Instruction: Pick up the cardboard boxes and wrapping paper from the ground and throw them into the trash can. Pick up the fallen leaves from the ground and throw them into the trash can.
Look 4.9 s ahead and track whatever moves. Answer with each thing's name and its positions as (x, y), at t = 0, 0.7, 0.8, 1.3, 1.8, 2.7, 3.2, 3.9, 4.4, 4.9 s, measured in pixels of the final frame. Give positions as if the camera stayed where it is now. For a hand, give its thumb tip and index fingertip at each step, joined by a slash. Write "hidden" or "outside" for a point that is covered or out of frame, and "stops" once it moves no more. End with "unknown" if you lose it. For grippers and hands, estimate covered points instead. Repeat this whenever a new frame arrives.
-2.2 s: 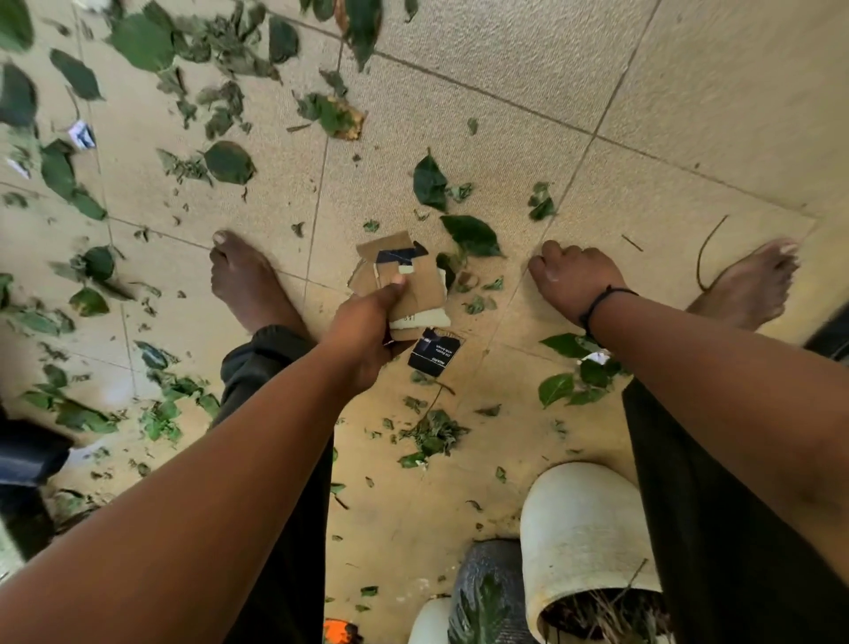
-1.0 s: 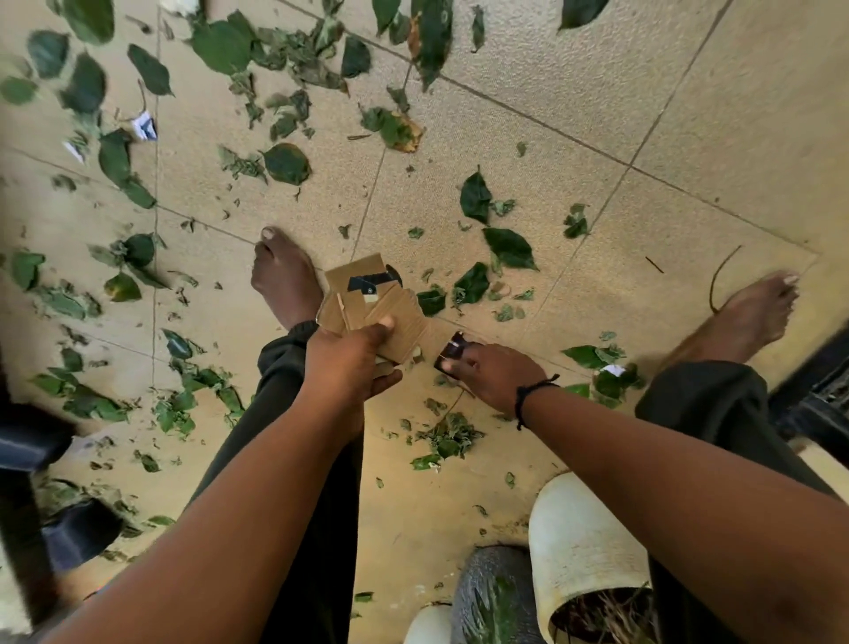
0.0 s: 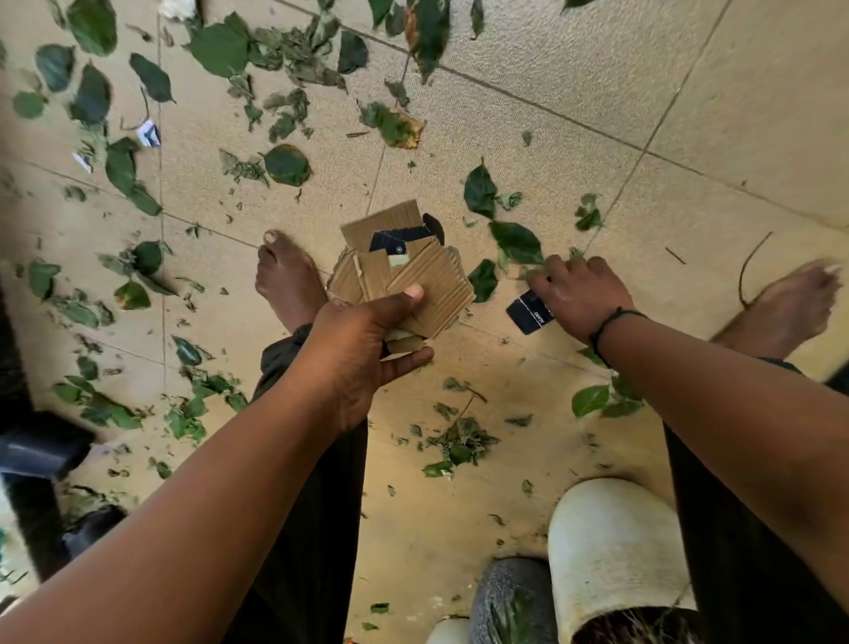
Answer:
stack of cardboard pieces: (393, 266) (421, 258) (427, 259) (337, 222) (236, 130) outside hidden hidden hidden hidden
brown corrugated cardboard piece: (435, 291) (442, 286) (447, 284) (397, 244) hidden hidden hidden hidden hidden hidden
black printed cardboard piece: (531, 311) (533, 310) (519, 302) (445, 208) (361, 199) outside hidden hidden hidden hidden
left hand: (422, 290)/(407, 279) (433, 287)/(417, 275) (438, 286)/(420, 276) (399, 245)/(391, 243) (297, 141)/(317, 188) outside unknown
right hand: (556, 289)/(540, 270) (545, 301)/(548, 288) (539, 305)/(543, 295) (461, 201)/(462, 191) (330, 192)/(338, 184) outside unknown

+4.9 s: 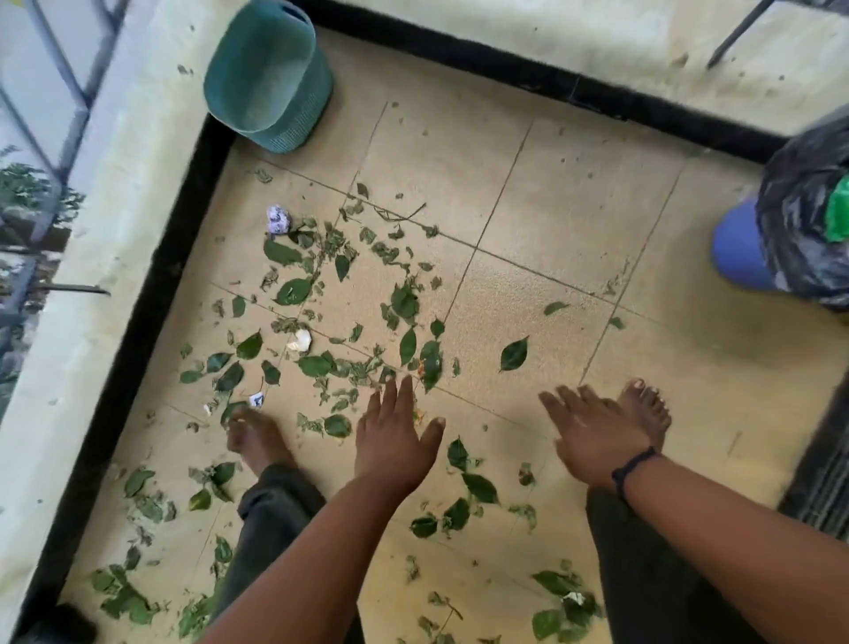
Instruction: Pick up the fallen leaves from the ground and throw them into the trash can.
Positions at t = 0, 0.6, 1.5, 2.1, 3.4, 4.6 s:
crumpled white paper: (300, 341) (300, 341) (300, 341) (300, 353) hidden (462, 307)
crumpled printed paper: (277, 219) (277, 219) (277, 219) (277, 219) (277, 219) (450, 324)
small blue and white paper scrap: (256, 400) (256, 400) (256, 400) (256, 400) hidden (438, 306)
left hand: (438, 412)/(401, 367) (288, 431)/(259, 400) (232, 392)/(199, 376) (224, 399)/(202, 386) (247, 341)/(243, 347) (431, 312)/(433, 302)
right hand: (562, 429)/(543, 382) (336, 444)/(336, 411) (300, 353)/(307, 336) (300, 353)/(304, 347) (288, 246)/(291, 237) (448, 310)/(462, 301)

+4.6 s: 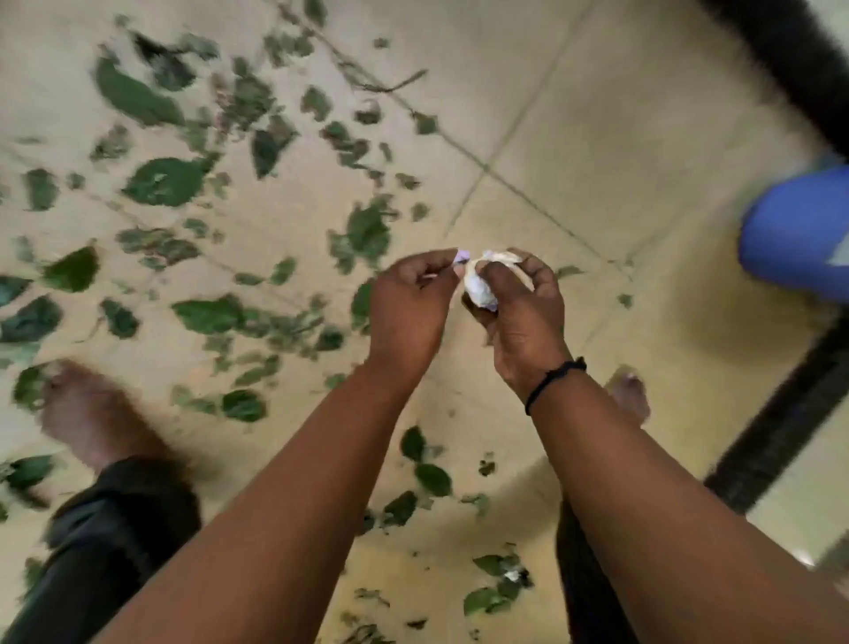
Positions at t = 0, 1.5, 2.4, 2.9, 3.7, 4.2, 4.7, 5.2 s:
oval green leaf: (367, 232) (367, 232) (369, 219) (370, 230) (191, 386) (157, 359) (135, 374) (70, 404)
veined green leaf: hidden hidden hidden hidden (355, 217) (381, 228) (372, 271) outside
left hand: (458, 268)/(464, 251) (440, 386)/(388, 326) (145, 313)/(214, 314) (192, 298)/(254, 309) (178, 311)/(221, 320) (62, 280)/(172, 275) (23, 305)/(119, 293) outside/(56, 306)
right hand: (481, 266)/(501, 253) (466, 351)/(467, 295) (369, 236)/(390, 199) (374, 233)/(389, 228) (313, 239)/(339, 264) (364, 241)/(390, 245) (376, 214)/(368, 272) outside

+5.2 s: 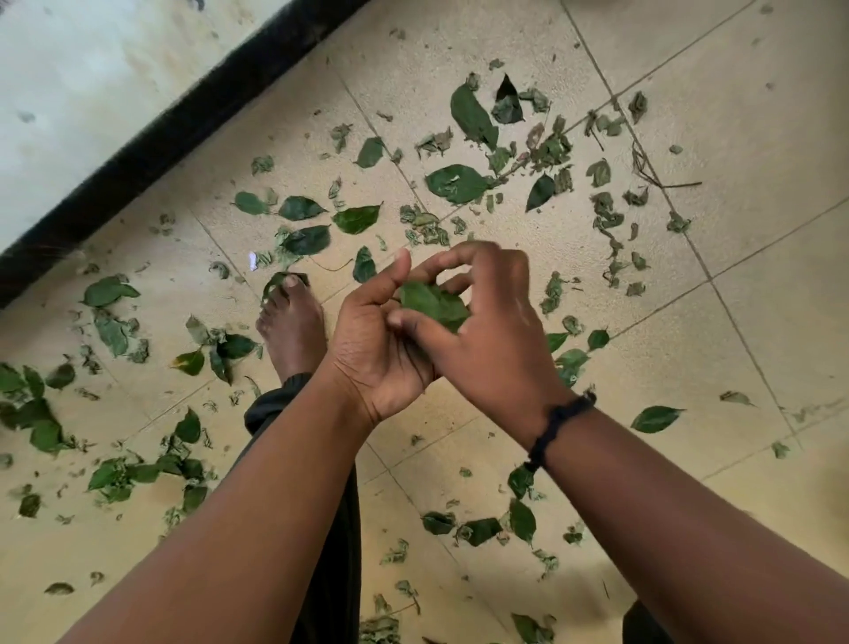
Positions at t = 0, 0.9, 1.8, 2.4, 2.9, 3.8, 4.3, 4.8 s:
oval green leaf: (412, 334) (330, 339) (330, 307) (345, 282) hidden hidden hidden hidden
veined green leaf: (432, 304) (320, 297) (325, 268) hidden hidden hidden hidden hidden
broad green leaf: hidden (447, 270) (325, 234) hidden hidden hidden hidden hidden
large green leaf with holes: (458, 183) (458, 183) (449, 184) (465, 198) (369, 289) (385, 268) (395, 275) (391, 277)
dark pointed leaf: (540, 193) (540, 193) (540, 193) (540, 193) (540, 193) hidden hidden (516, 270)
left hand: (413, 256)/(456, 266) (286, 230)/(339, 244) (338, 232)/(348, 197) (276, 160)/(345, 200) (329, 197)/(378, 220) (282, 170)/(397, 196) (349, 208)/(413, 209) (335, 208)/(409, 222)
right hand: (395, 307)/(429, 264) (430, 272)/(448, 274) (458, 179)/(460, 177) (467, 202)/(475, 194) (341, 276)/(358, 259) (531, 209)/(535, 184) (532, 248)/(532, 226) (523, 253)/(532, 244)

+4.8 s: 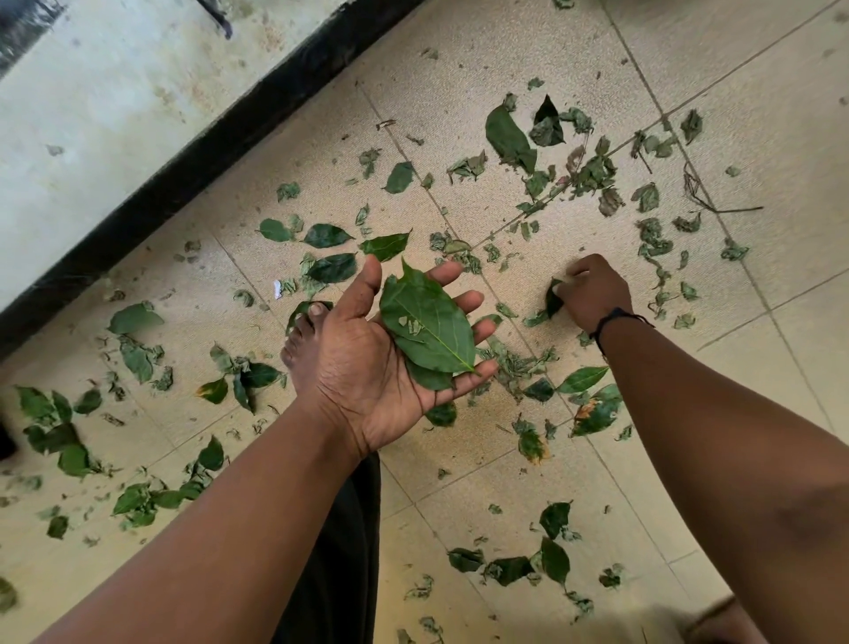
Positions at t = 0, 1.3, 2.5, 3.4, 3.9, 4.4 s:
large green leaf with holes: (427, 320) (422, 310) (386, 273) (382, 245) (364, 237) (325, 288)
dark pointed leaf: (553, 299) (440, 306) hidden hidden hidden hidden
long dark green leaf: (509, 138) (509, 138) (419, 207) (358, 278) (345, 269) (299, 307)
dark curled leaf: (547, 124) (547, 124) (547, 124) (547, 116) (500, 156) (328, 342)
left hand: (374, 259)/(456, 276) (412, 263)/(465, 288) (305, 213)/(404, 216) (299, 195)/(378, 208) (275, 191)/(360, 202) (257, 255)/(322, 252)
right hand: (563, 284)/(572, 274) (401, 348)/(454, 298) (416, 235)/(432, 202) (548, 112)/(557, 90) (504, 144)/(516, 157) (304, 209)/(325, 202)

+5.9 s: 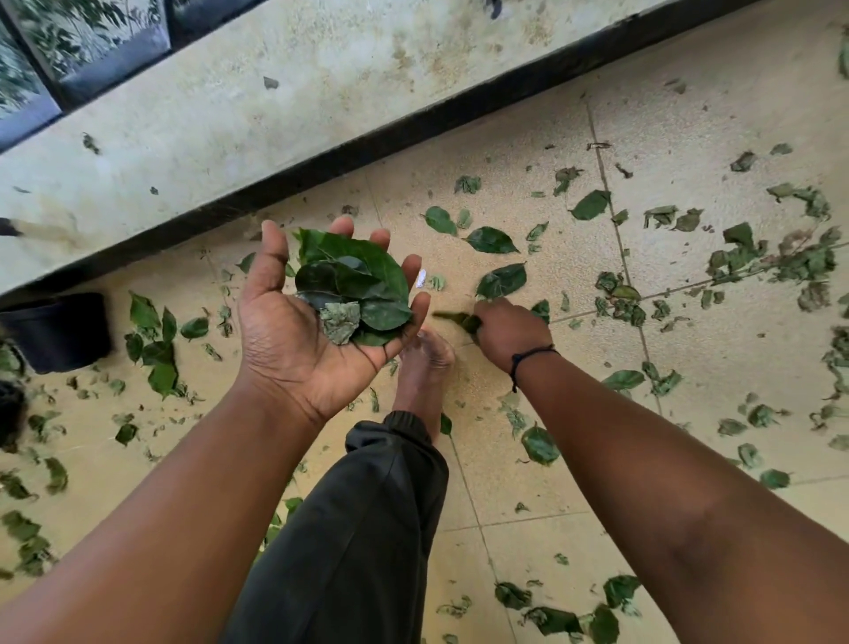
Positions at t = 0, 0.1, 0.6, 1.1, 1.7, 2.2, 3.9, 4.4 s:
large green leaf with holes: (365, 263) (375, 266) (541, 245) (500, 275) (441, 243) (428, 256) outside hidden
bright green pointed leaf: (459, 320) (488, 292) (533, 314) (507, 323) (452, 282) (443, 292) hidden hidden
dark oval leaf: (501, 280) (501, 280) hidden hidden (576, 308) hidden hidden hidden
left hand: (277, 224)/(351, 233) (290, 225)/(364, 236) (501, 209)/(584, 236) (472, 249)/(529, 265) (411, 225)/(467, 226) (385, 291)/(439, 286) outside unknown
right hand: (483, 319)/(481, 313) (499, 308)/(502, 305) (549, 336)/(559, 347) (616, 260)/(628, 294) (587, 287)/(590, 277) (533, 335)/(524, 326) outside unknown

